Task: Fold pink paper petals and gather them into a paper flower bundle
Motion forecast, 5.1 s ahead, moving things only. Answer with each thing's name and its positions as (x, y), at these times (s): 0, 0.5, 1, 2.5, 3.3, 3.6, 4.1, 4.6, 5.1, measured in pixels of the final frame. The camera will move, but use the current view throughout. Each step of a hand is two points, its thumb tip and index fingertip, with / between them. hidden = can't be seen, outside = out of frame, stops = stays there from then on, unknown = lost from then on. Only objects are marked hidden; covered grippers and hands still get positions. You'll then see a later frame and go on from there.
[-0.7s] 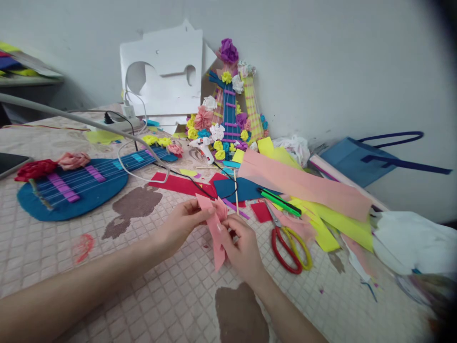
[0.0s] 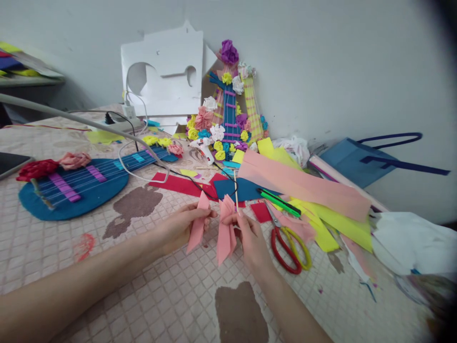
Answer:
bundle of folded pink paper petals: (216, 226) (214, 227) (215, 225) (217, 227) (216, 227) (215, 226) (210, 221) (208, 221) (212, 226)
left hand: (211, 212)/(211, 211) (224, 226)/(217, 231) (221, 222)/(213, 229) (219, 217)/(210, 231) (221, 224)/(214, 232) (221, 222)/(213, 231) (216, 214)/(213, 222) (217, 215)/(213, 223) (217, 213)/(218, 223)
right hand: (238, 212)/(224, 225) (232, 217)/(222, 221) (230, 221)/(230, 211) (227, 221)/(229, 230) (225, 223)/(225, 233) (227, 224)/(226, 234) (224, 226)/(221, 236) (214, 229)/(215, 234) (221, 226)/(221, 237)

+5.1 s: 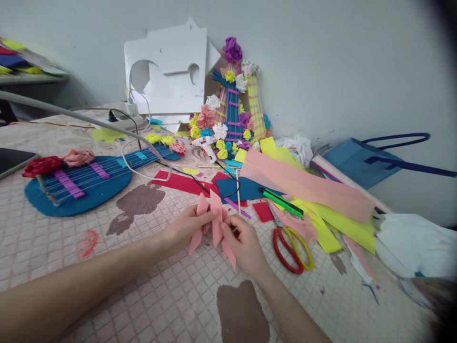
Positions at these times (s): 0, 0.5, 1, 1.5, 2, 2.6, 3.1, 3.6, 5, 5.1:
folded pink paper petal: hidden hidden hidden hidden hidden (236, 216) (256, 210) (260, 217) stops
left hand: (220, 211)/(220, 221) (224, 216)/(223, 221) (210, 198)/(214, 204) (223, 218)/(218, 225) (220, 215)/(211, 221) (222, 216)/(211, 222) (222, 218)/(215, 226) (224, 217)/(217, 225) (221, 214)/(218, 221) (220, 212)/(215, 220)
right hand: (223, 224)/(223, 235) (211, 228)/(212, 237) (223, 223)/(220, 228) (225, 222)/(227, 215) (230, 219)/(234, 213) (241, 216)/(240, 207) (256, 208)/(252, 208) (235, 217)/(239, 226) (227, 222)/(224, 210) (222, 227)/(218, 209)

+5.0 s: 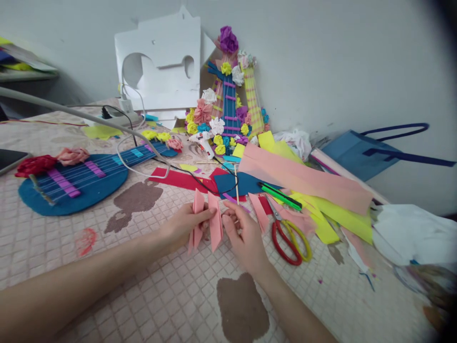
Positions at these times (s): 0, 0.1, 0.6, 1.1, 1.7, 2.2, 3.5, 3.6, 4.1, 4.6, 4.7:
bundle of folded pink paper petals: (207, 219) (206, 218) (202, 214) (207, 219) (208, 222) (211, 220) (226, 199) (245, 200) (258, 201) (264, 204) (265, 201)
left hand: (219, 209)/(216, 216) (218, 207)/(213, 215) (212, 202)/(205, 215) (219, 209)/(213, 218) (220, 211)/(213, 221) (214, 204)/(218, 210) (243, 199)/(244, 205) (252, 207)/(250, 210) (257, 210)/(270, 213) (259, 209)/(278, 207) (265, 207)/(277, 204)
right hand: (225, 217)/(221, 205) (220, 221)/(216, 204) (215, 226)/(210, 206) (217, 221)/(217, 199) (226, 213)/(220, 204) (220, 215)/(222, 223) (276, 226)/(274, 227) (287, 233)/(291, 230) (293, 233)/(298, 227) (309, 217)/(305, 217) (311, 217)/(311, 220)

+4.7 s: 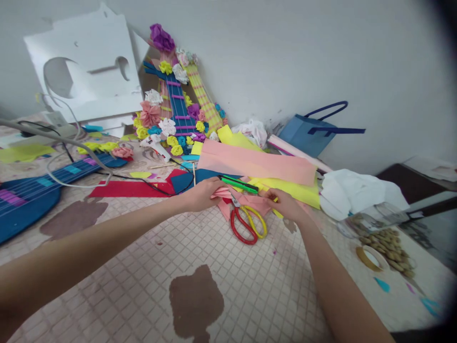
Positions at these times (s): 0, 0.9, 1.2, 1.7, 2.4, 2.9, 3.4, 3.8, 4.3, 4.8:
bundle of folded pink paper petals: (218, 193) (158, 212) (157, 218) (159, 232) (162, 234) (164, 232) (167, 235) (168, 237) (171, 226) (173, 217)
pink crepe paper piece: (257, 204) (190, 234) (186, 235) (185, 235) (185, 231) (188, 231) (187, 230) (190, 232) (191, 229) (188, 228)
left hand: (218, 198)/(230, 193) (172, 231)/(165, 232) (166, 230)/(153, 230) (160, 240)/(169, 237) (166, 242)/(171, 239) (160, 235)/(168, 236) (167, 241)/(174, 238) (165, 239)/(176, 240) (170, 228)/(176, 229) (171, 223)/(169, 224)
right hand: (266, 198)/(266, 201) (203, 226)/(208, 225) (214, 223)/(213, 224) (204, 242)/(198, 241) (202, 238)/(199, 243) (203, 237)/(199, 240) (197, 239)/(196, 243) (196, 238)/(192, 232) (194, 233)/(192, 233) (198, 225)/(198, 226)

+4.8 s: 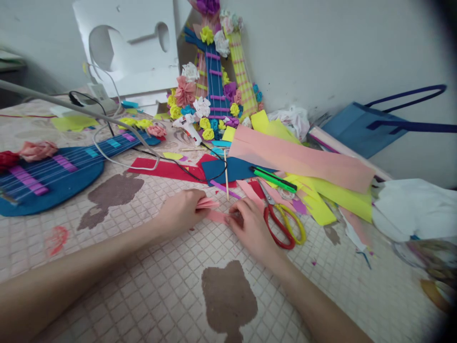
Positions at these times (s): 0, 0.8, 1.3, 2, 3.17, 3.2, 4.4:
bundle of folded pink paper petals: (204, 204) (203, 199) (246, 171) (253, 178) (257, 168) (258, 166) (190, 187)
pink crepe paper piece: (218, 217) (221, 217) (254, 194) (257, 200) (266, 191) stops
scissors with red and yellow handles: (281, 219) (281, 219) (281, 219) (281, 219) (316, 214) (318, 213) (284, 221)
left hand: (202, 209)/(200, 210) (207, 208)/(194, 208) (245, 183)/(241, 180) (247, 188)/(246, 184) (256, 184)/(252, 180) (257, 183)/(253, 180) (207, 164)/(205, 177)
right hand: (230, 216)/(230, 217) (234, 216)/(234, 220) (262, 204)/(257, 200) (273, 201)/(272, 199) (313, 222)/(325, 209) (313, 221)/(325, 209) (201, 196)/(205, 197)

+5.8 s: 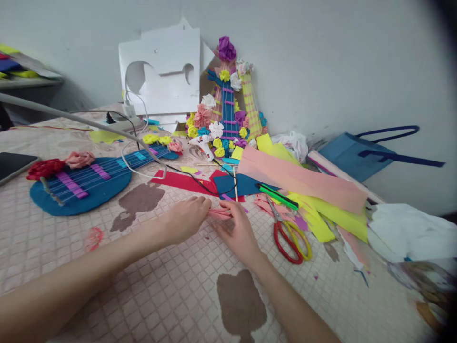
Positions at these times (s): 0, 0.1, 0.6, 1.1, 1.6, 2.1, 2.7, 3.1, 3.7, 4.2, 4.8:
bundle of folded pink paper petals: (217, 213) (217, 217) (216, 221) (215, 222) (213, 218) (201, 218) (212, 221) (209, 219) (212, 219) (211, 216) (212, 212)
left hand: (200, 216)/(204, 218) (200, 216)/(205, 220) (206, 221)/(208, 223) (206, 222)/(211, 223) (207, 221)/(209, 224) (189, 219)/(198, 213) (209, 218)/(207, 222) (205, 219)/(206, 222) (203, 218)/(204, 220) (205, 216)/(204, 218) (207, 213)/(203, 215)
right hand: (217, 224)/(219, 202) (218, 223)/(218, 201) (216, 222)/(216, 211) (243, 203)/(226, 198) (220, 215)/(218, 209) (217, 220)/(218, 224) (215, 222)/(216, 223) (214, 221)/(212, 224) unknown

